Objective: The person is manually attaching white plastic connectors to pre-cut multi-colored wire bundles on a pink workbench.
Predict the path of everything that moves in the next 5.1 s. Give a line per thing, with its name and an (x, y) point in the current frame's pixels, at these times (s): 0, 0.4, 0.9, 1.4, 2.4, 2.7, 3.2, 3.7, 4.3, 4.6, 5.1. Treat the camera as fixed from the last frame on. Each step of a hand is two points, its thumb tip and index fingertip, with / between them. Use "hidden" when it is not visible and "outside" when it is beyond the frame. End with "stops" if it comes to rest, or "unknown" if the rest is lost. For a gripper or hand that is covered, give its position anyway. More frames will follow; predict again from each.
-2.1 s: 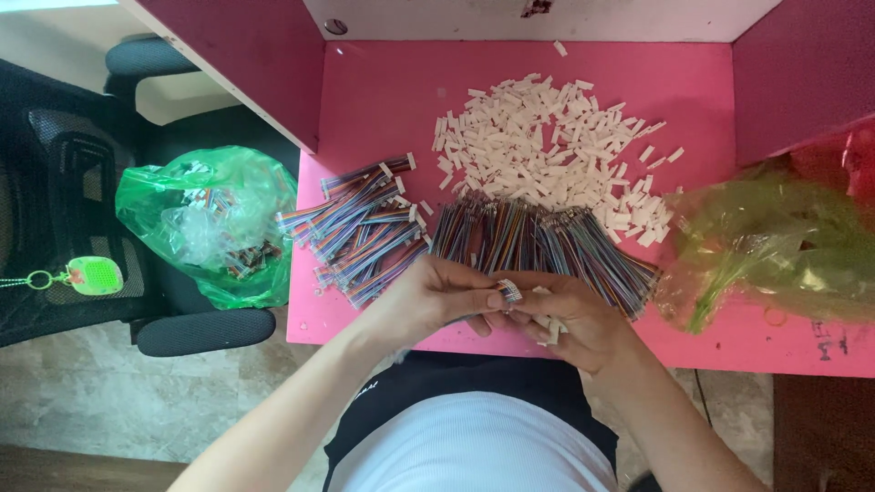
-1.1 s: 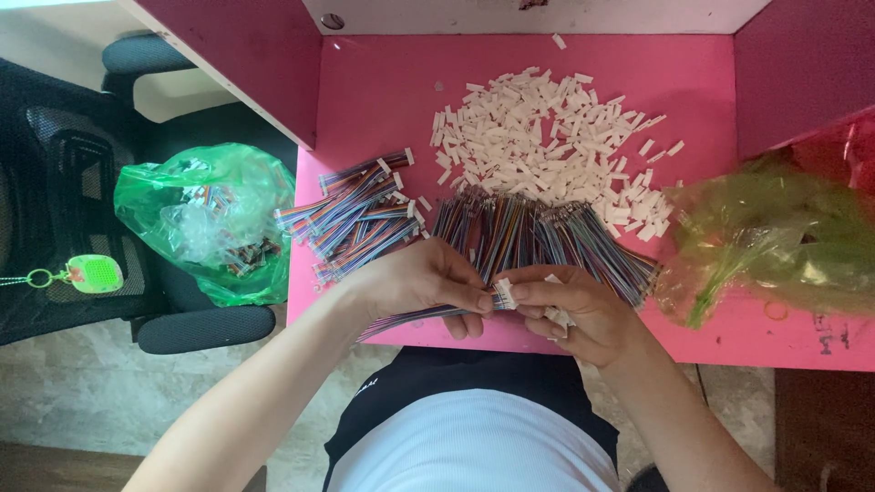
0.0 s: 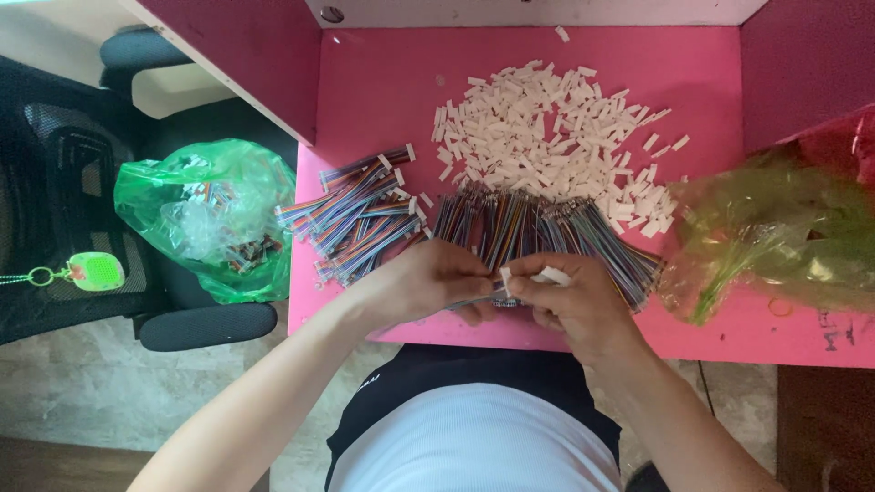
multicolored wire bundle: (437, 301) (438, 292) (427, 291) (424, 296) (429, 281) (430, 278) (425, 284) (422, 279) (429, 280) (428, 283) (418, 289)
handful of white connectors: (552, 279) (551, 278) (545, 275) (539, 284) (555, 291) (556, 292) (546, 290) (547, 290) (548, 288) (545, 290) (541, 298)
left hand: (489, 287)/(492, 298) (492, 283)/(483, 299) (493, 284)/(481, 294) (484, 290)/(480, 308) (486, 290)/(483, 273) (486, 289)/(484, 272) (492, 285)/(486, 276) (487, 285)/(492, 274) (487, 287)/(479, 277) (488, 286)/(481, 278) (476, 288)/(463, 287)

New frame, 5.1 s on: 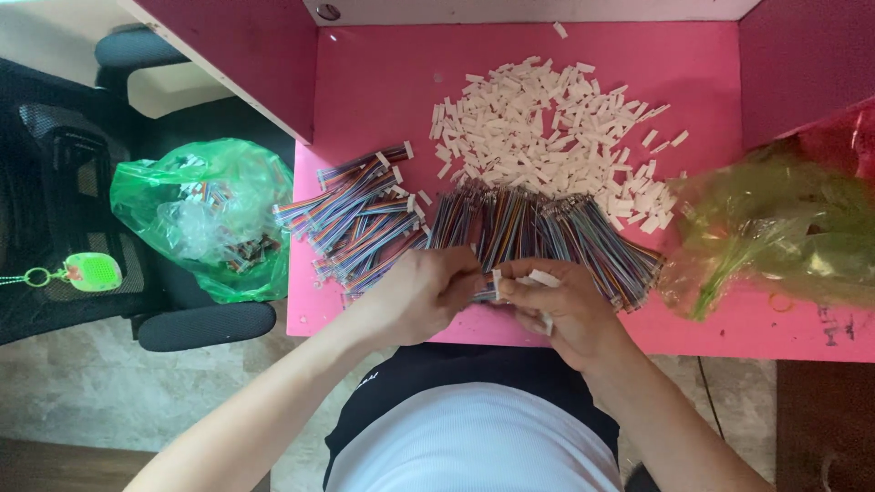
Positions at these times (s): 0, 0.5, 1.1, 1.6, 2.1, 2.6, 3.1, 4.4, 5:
multicolored wire bundle: (421, 287) (346, 211) hidden hidden hidden hidden hidden hidden hidden
multicolored wire bundle: hidden hidden (462, 296) (494, 215) (481, 211) (484, 283) (488, 306) (462, 308) (443, 316)
handful of white connectors: (544, 295) (581, 286) (510, 323) (542, 303) (544, 299) (570, 286) (570, 263) (567, 279) (568, 287)
white plastic connector: (498, 284) (408, 186) hidden hidden hidden hidden hidden hidden hidden
left hand: (479, 285)/(466, 285) (401, 211)/(398, 206) (439, 274)/(444, 282) (489, 271)/(496, 262) (498, 243)/(510, 241) (497, 213)/(508, 216) (526, 247)/(532, 256) (505, 271)/(516, 278) (497, 284)/(499, 297)
right hand: (505, 287)/(499, 282) (582, 236)/(555, 252) (486, 285)/(476, 295) (507, 269)/(502, 287) (505, 281)/(520, 302) (523, 279)/(510, 288) (536, 217)/(541, 250) (539, 261)/(520, 252) (532, 262)/(514, 262)

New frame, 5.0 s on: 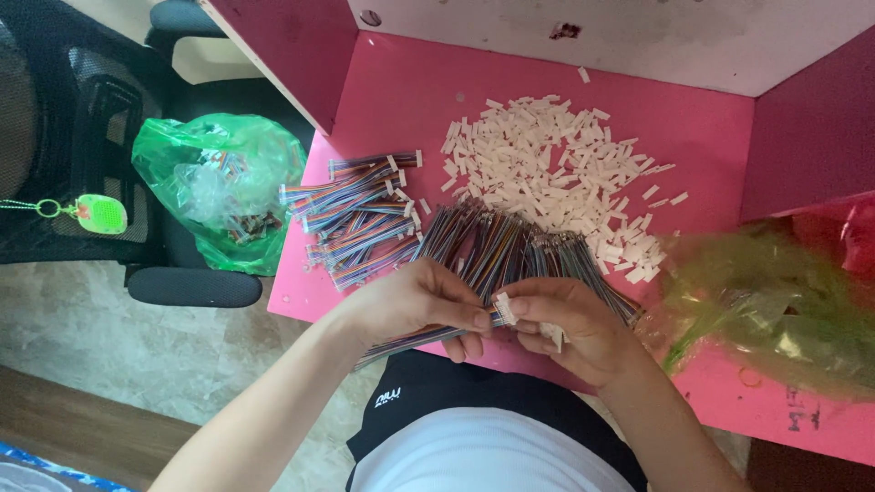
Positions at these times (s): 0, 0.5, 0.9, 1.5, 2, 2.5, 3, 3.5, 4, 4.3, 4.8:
multicolored wire bundle: (427, 336) (426, 330) (422, 332) (414, 328) (413, 331) (423, 316) (379, 247) (368, 239) stops
multicolored wire bundle: hidden hidden hidden hidden hidden hidden hidden hidden (484, 290) (481, 259) (462, 298)
handful of white connectors: (551, 332) (552, 331) (551, 331) (543, 301) (536, 301) (535, 301) (546, 297) (549, 325) (511, 325) (526, 348) (527, 354)
white plastic connector: (505, 307) (506, 305) (498, 304) (492, 298) (487, 301) (490, 299) (441, 230) (422, 229) stops
left hand: (483, 319)/(483, 331) (483, 317)/(483, 330) (483, 317)/(479, 329) (481, 314)/(478, 324) (475, 311)/(476, 327) (480, 312)/(474, 323) (428, 247)/(433, 237) (466, 296)/(452, 298) (489, 310)/(482, 303) (492, 315)/(504, 313) (469, 243)/(479, 253)
right hand: (521, 302)/(504, 298) (524, 301)/(506, 298) (515, 299)/(500, 293) (506, 301)/(497, 297) (500, 300)/(493, 296) (501, 298)/(495, 294) (524, 269)/(515, 267) (527, 286)/(511, 289) (499, 289)/(486, 312) (498, 319)/(505, 334) (484, 353)/(481, 364)

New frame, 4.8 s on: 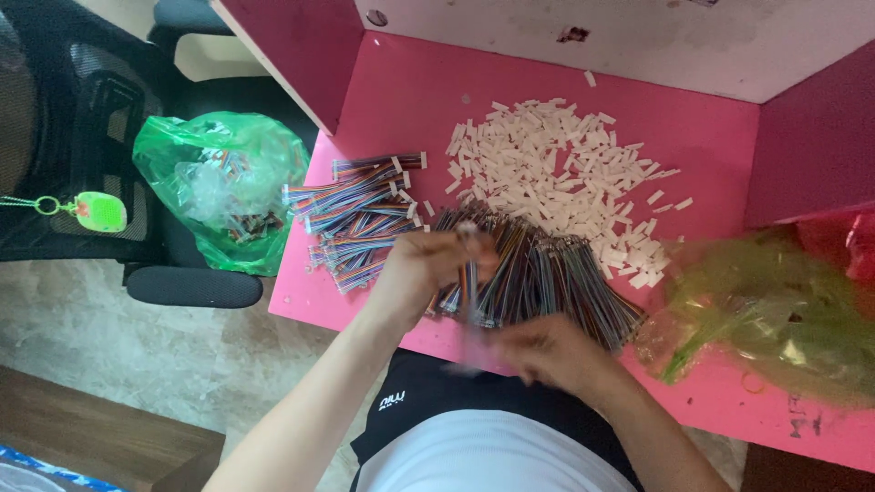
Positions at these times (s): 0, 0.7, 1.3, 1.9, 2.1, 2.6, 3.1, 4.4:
multicolored wire bundle: (469, 301) (462, 334) (462, 339) (448, 356) (447, 348) (444, 353) (441, 347) (432, 335)
handful of white connectors: (533, 358) (550, 316) (546, 323) (546, 329) (550, 335) (559, 338) (557, 331) (567, 341)
left hand: (477, 246)/(487, 256) (501, 287)/(511, 293) (501, 291)/(512, 295) (498, 319)/(509, 321) (499, 316)/(509, 323) (497, 327)/(504, 336) (497, 329)/(500, 340) (496, 324)/(490, 336)
right hand: (490, 356)/(486, 367) (538, 261)/(537, 303) (535, 274)/(535, 309) (538, 295)/(499, 290) (527, 320)/(501, 297) (528, 312)/(517, 310) (528, 307)/(505, 280) (534, 313)/(515, 307)

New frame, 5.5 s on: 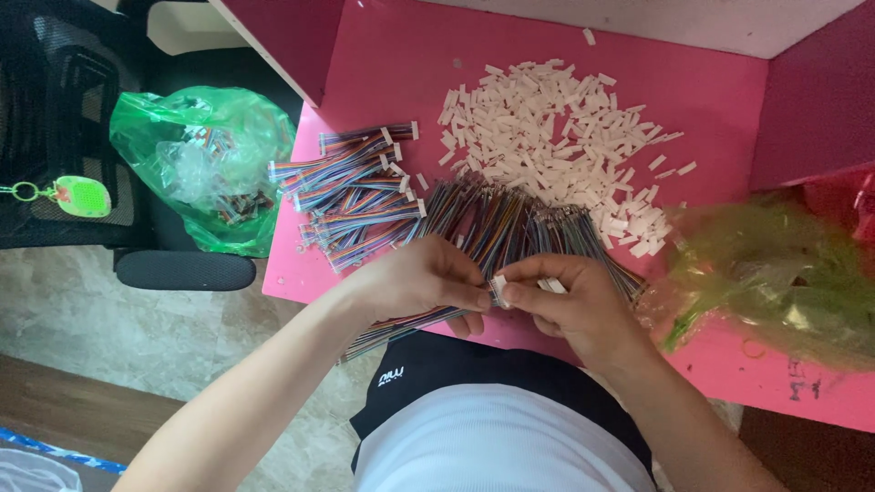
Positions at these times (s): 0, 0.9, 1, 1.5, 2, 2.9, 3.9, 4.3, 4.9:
multicolored wire bundle: (417, 323) (426, 303) (433, 304) (402, 250) (360, 217) stops
multicolored wire bundle: hidden hidden hidden hidden hidden (479, 237) (470, 263) (470, 333) (468, 331)
handful of white connectors: (551, 287) (543, 290) (552, 293) (550, 294) (551, 311) (539, 337) (552, 320) (558, 311) (553, 309)
white plastic connector: (499, 290) (497, 288) (507, 289) (469, 235) (413, 202) stops
left hand: (487, 302)/(482, 314) (492, 297)/(477, 315) (499, 301)/(488, 317) (448, 252)/(451, 245) (475, 289)/(457, 280) (500, 299)/(515, 292) (450, 202)/(469, 199) (510, 285)/(513, 295) (505, 284)/(510, 294)
right hand: (508, 295)/(500, 286) (504, 295)/(495, 285) (512, 292)/(502, 282) (519, 281)/(514, 266) (538, 271)/(524, 277) (508, 306)/(501, 316) (502, 324)/(496, 332) (530, 247)/(536, 297) (535, 249)/(544, 296)

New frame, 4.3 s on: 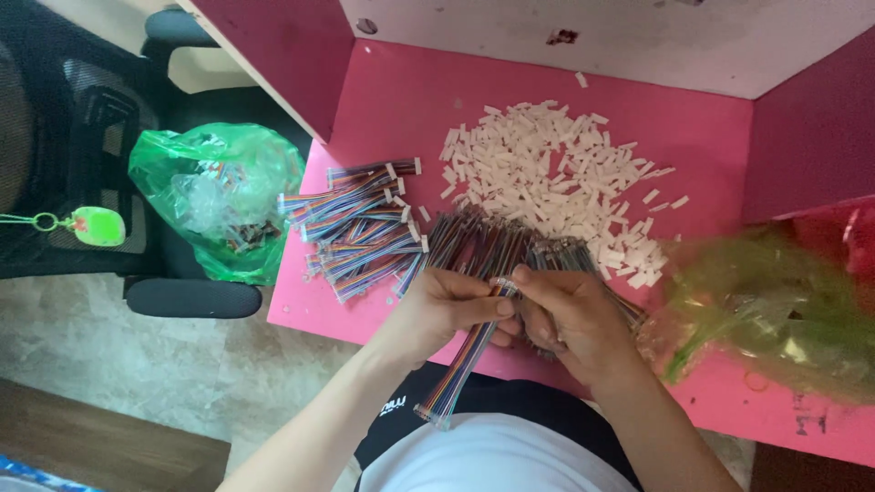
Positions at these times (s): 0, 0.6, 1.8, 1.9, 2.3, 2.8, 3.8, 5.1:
multicolored wire bundle: (468, 351) (466, 349) (445, 335) (444, 348) (443, 362) (432, 352) (428, 349) (438, 338)
handful of white connectors: (554, 329) (549, 328) (543, 320) (543, 323) (542, 344) (555, 347) (557, 338) (552, 319)
white plastic connector: hidden hidden (486, 282) (493, 302) (505, 324) (510, 328) (506, 323) (503, 316)
left hand: (507, 304)/(509, 313) (501, 303)/(507, 313) (476, 293)/(487, 301) (486, 309)/(495, 316) (491, 332)/(499, 339) (489, 338)/(491, 349) (492, 333)/(492, 344) (482, 317)/(483, 332)
right hand: (525, 267)/(532, 315) (530, 269)/(539, 315) (542, 293)/(517, 276) (535, 293)/(516, 278) (516, 318)/(500, 310) (524, 321)/(510, 322) (523, 321)/(510, 316) (509, 316)/(504, 308)

